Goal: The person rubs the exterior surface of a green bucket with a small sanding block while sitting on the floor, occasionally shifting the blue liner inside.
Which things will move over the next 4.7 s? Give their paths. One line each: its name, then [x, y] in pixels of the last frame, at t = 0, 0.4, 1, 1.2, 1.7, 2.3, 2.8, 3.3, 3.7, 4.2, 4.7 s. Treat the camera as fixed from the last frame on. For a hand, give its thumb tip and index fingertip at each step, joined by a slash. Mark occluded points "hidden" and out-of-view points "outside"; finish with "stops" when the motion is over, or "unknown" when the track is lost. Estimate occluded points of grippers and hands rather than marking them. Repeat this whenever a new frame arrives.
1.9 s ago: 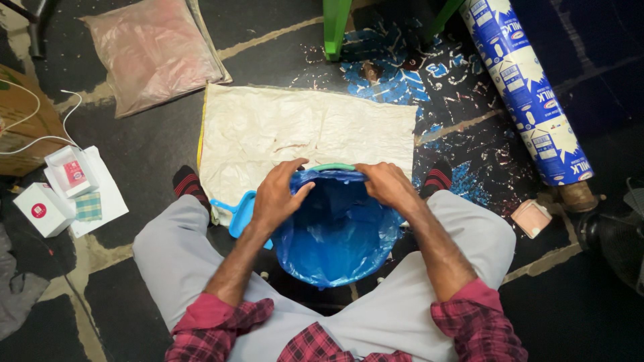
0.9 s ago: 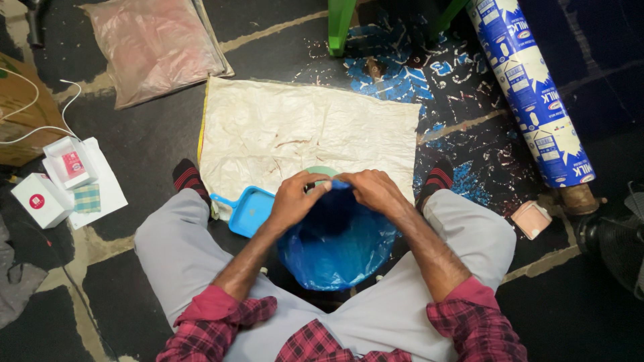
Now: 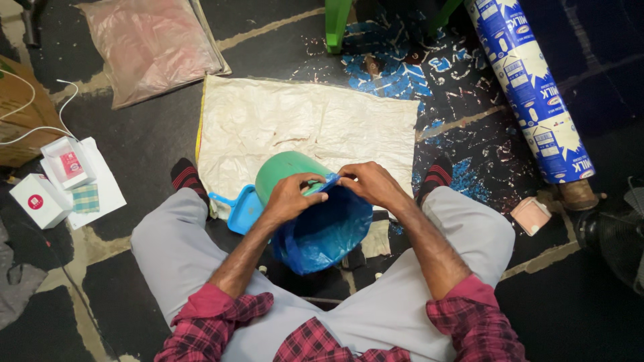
green bucket: [310, 206] [320, 212] [311, 207] [310, 206] [321, 212] [328, 214] [330, 215] [313, 197] [310, 170] [320, 168] [319, 170]
blue plastic liner: [323, 227] [332, 225] [323, 217] [322, 211] [331, 219] [329, 217] [331, 220] [326, 199] [327, 143] stops
left hand: [326, 199]/[324, 180] [328, 189]/[325, 176] [309, 174]/[309, 170] [299, 167]/[302, 164] [306, 171]/[309, 169] [301, 168]/[305, 166] [304, 170]/[308, 170] [294, 160]/[298, 159] [292, 160]/[287, 150] [300, 169]/[283, 142] [301, 170]/[281, 142]
right hand: [339, 181]/[337, 176] [339, 173]/[339, 170] [335, 169]/[335, 157] [329, 183]/[330, 177] [346, 165]/[346, 161] [366, 165]/[366, 163] [361, 162]/[361, 160] [336, 171]/[339, 164] [318, 187]/[327, 177] [326, 178]/[329, 175] [324, 184]/[329, 179]

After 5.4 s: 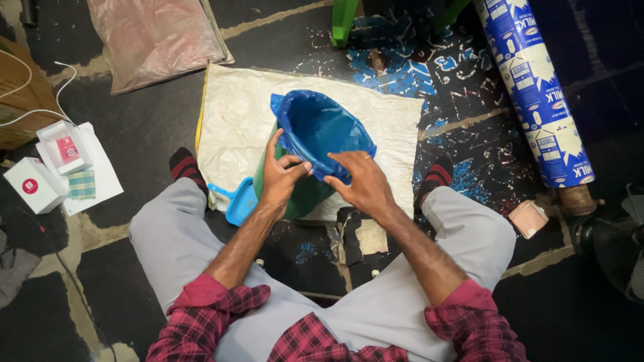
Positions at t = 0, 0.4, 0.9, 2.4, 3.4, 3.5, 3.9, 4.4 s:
green bucket: [314, 159] [328, 164] [331, 168] [303, 166] [306, 161] [314, 162] [356, 188] [373, 201]
blue plastic liner: [324, 133] [342, 140] [335, 152] [303, 164] [306, 161] [315, 162] [363, 192] [379, 207]
left hand: [308, 167]/[281, 131] [311, 169]/[294, 136] [305, 161]/[278, 146] [261, 151]/[239, 138] [264, 143]/[254, 146] [271, 145]/[260, 146] [312, 173]/[305, 165] [323, 185]/[317, 175]
right hand: [325, 180]/[330, 154] [326, 188]/[332, 183] [335, 203]/[330, 197] [327, 215]/[316, 211] [325, 225]/[323, 200] [322, 200]/[324, 182] [331, 193]/[344, 192] [323, 195]/[321, 180]

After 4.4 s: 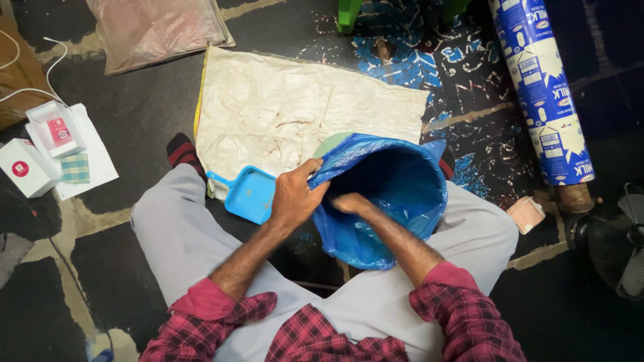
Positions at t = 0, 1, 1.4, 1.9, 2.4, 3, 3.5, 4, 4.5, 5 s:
green bucket: [377, 196] [380, 200] [368, 193] [362, 184] [359, 177] [358, 174] [344, 164] [332, 174] [311, 189] [315, 186]
blue plastic liner: [381, 201] [382, 202] [371, 194] [365, 185] [360, 177] [359, 175] [344, 164] [332, 174] [311, 189] [315, 186]
left hand: [327, 179]/[320, 168] [330, 181]/[324, 167] [321, 170]/[314, 162] [313, 165]/[306, 156] [307, 161]/[299, 154] [311, 157]/[303, 152] [303, 161]/[295, 164] [301, 171]/[274, 165] [287, 176]/[276, 156] [299, 185]/[288, 156]
right hand: [324, 187]/[322, 172] [345, 201]/[343, 167] [341, 205]/[352, 188] [334, 213]/[334, 184] [332, 197]/[343, 178] [347, 158]/[356, 136] [344, 175]/[351, 151] [345, 180]/[352, 153] [350, 177]/[361, 150] [361, 179]/[382, 154]

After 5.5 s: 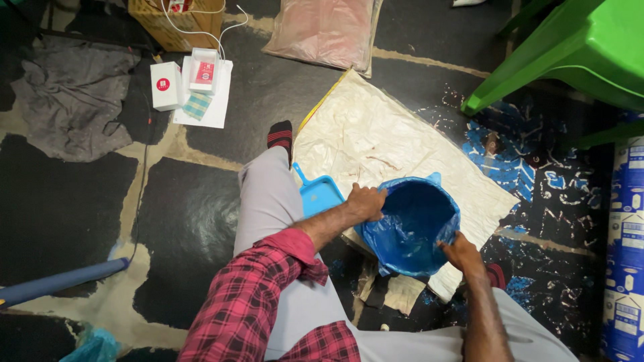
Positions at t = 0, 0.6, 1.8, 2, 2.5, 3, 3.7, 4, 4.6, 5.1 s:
green bucket: [409, 227] [407, 227] [437, 253] [437, 253] [437, 253] [437, 253] [437, 253] [430, 229] [420, 227] [423, 227]
blue plastic liner: [409, 227] [407, 227] [437, 253] [437, 253] [437, 253] [437, 253] [437, 253] [430, 229] [420, 227] [423, 227]
left hand: [381, 217]/[382, 191] [385, 212]/[389, 189] [369, 146]/[362, 138] [372, 138]/[366, 136] [446, 184]/[435, 178] outside [453, 247]/[447, 234] [407, 197]/[407, 186] [389, 196]/[402, 183] [391, 212]/[404, 189]
right hand: [437, 242]/[456, 231] [438, 226]/[455, 222] outside outside [407, 342]/[399, 323] [536, 213]/[538, 209] [507, 238]/[512, 229] [477, 247]/[486, 241] [463, 245]/[468, 253] [458, 250]/[482, 249]

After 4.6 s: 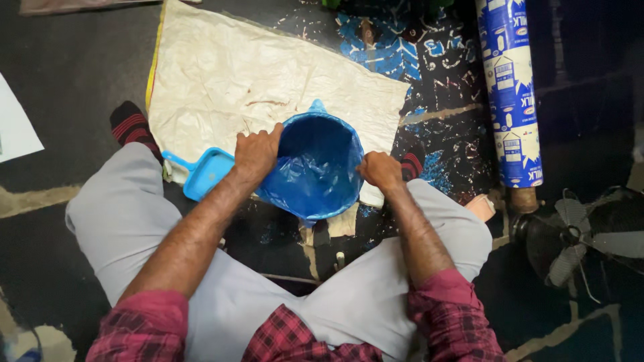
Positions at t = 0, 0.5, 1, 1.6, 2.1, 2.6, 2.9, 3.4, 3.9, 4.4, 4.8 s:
green bucket: [311, 166] [314, 164] [319, 157] [325, 140] [330, 143] [335, 160] [343, 166] [352, 150] [386, 157] [380, 173] [371, 169]
blue plastic liner: [311, 166] [314, 164] [319, 157] [325, 140] [330, 143] [335, 160] [343, 166] [352, 150] [386, 157] [381, 175] [374, 173]
left hand: [270, 146]/[278, 127] [279, 162]/[282, 132] [270, 160]/[282, 128] [286, 158]/[282, 117] [296, 144]/[277, 102] [299, 143]/[282, 136] [309, 147]/[290, 146] [314, 132]/[296, 131] [341, 146]/[326, 153] [336, 162]/[328, 153] [330, 157]/[312, 158]
right hand: [358, 162]/[365, 166] [355, 170]/[376, 157] [359, 167]/[378, 145] [344, 157]/[354, 131] [389, 152]/[404, 125] [356, 160]/[362, 136] [350, 157]/[355, 135] [354, 154]/[361, 134] [366, 149]/[378, 124] [363, 152]/[376, 140] [387, 130]/[392, 129]

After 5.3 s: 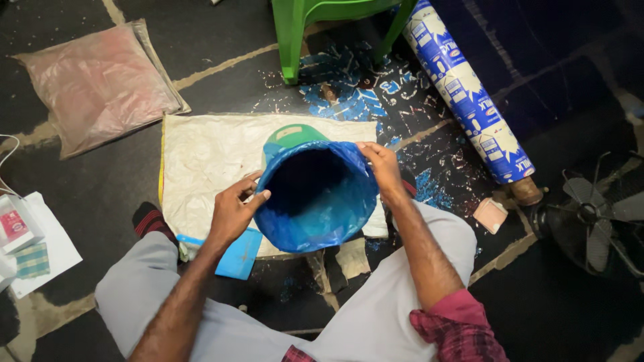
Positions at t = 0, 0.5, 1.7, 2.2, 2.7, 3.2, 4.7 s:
green bucket: [312, 189] [312, 192] [317, 209] [318, 187] [319, 178] [319, 175] [313, 171]
blue plastic liner: [315, 196] [314, 201] [317, 209] [318, 187] [319, 178] [319, 175] [313, 171]
left hand: [267, 195]/[257, 196] [266, 196]/[259, 195] [268, 193]/[261, 195] [268, 181]/[263, 189] [267, 177]/[266, 185] [267, 178]/[265, 186] [257, 183]/[256, 188]
right hand: [361, 146]/[353, 146] [357, 156]/[352, 156] [350, 154]/[348, 155] [368, 144]/[364, 147] [383, 147]/[375, 154] [382, 145]/[375, 151] [376, 151]/[381, 152]

